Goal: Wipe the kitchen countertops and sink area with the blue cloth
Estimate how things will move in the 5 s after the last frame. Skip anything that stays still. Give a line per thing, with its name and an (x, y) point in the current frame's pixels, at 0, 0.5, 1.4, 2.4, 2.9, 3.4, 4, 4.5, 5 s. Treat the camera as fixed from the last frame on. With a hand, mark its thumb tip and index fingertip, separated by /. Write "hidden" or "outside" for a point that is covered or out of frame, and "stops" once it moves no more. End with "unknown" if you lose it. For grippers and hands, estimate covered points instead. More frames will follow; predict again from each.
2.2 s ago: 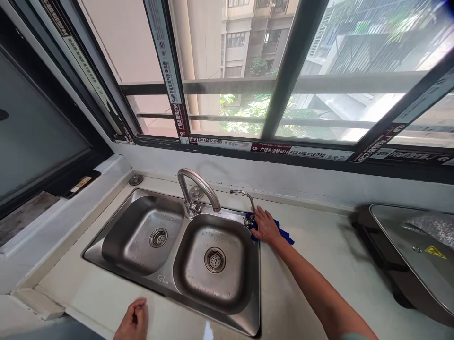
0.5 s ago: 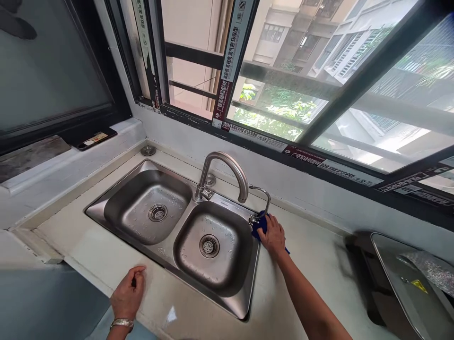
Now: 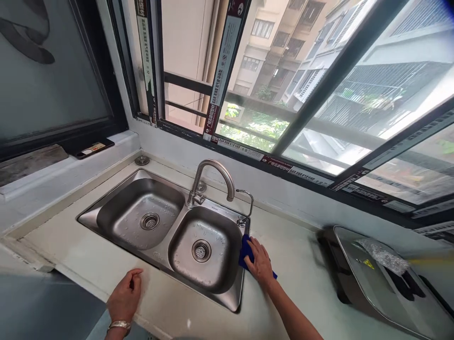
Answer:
blue cloth: (251, 254) (261, 330) (251, 269) (247, 288) outside (253, 281) (275, 273) (262, 312) (257, 245)
right hand: (247, 256)/(247, 241) (259, 336)/(255, 306) (248, 268)/(254, 252) (243, 290)/(245, 270) outside/(262, 335) (246, 280)/(257, 265) (269, 270)/(280, 261) (256, 317)/(261, 293) (251, 246)/(255, 232)

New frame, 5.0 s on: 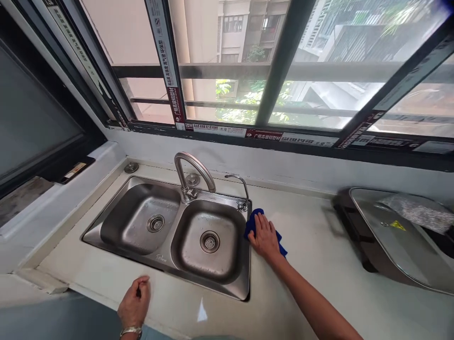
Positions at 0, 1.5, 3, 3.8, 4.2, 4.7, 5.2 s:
blue cloth: (260, 230) (264, 278) hidden (292, 267) (290, 270) (289, 284) (284, 269)
right hand: (254, 231)/(256, 216) (268, 284)/(273, 266) unknown

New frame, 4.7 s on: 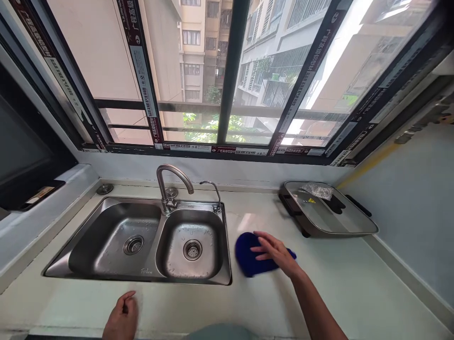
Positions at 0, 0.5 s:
right hand: (264, 237)/(259, 232) (243, 252)/(256, 241)

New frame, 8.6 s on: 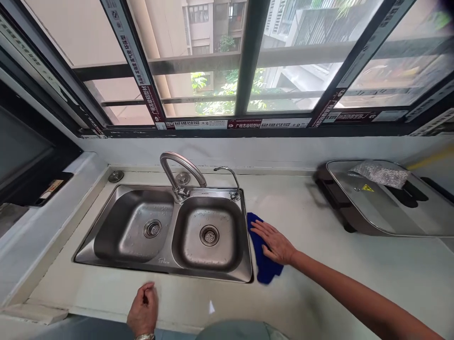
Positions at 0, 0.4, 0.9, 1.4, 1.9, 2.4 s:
blue cloth: (263, 250) (249, 218) (274, 257) (287, 300) (251, 300) (201, 304)
left hand: (147, 290)/(151, 286) (147, 291)/(151, 287) (147, 293)/(153, 286) (148, 292)/(153, 286) (148, 295)/(153, 290) (147, 300)/(154, 295)
right hand: (264, 247)/(251, 230) (250, 217)/(244, 203) (276, 256)/(263, 238) (291, 295)/(269, 271) (253, 303)/(231, 283) (205, 300)/(190, 279)

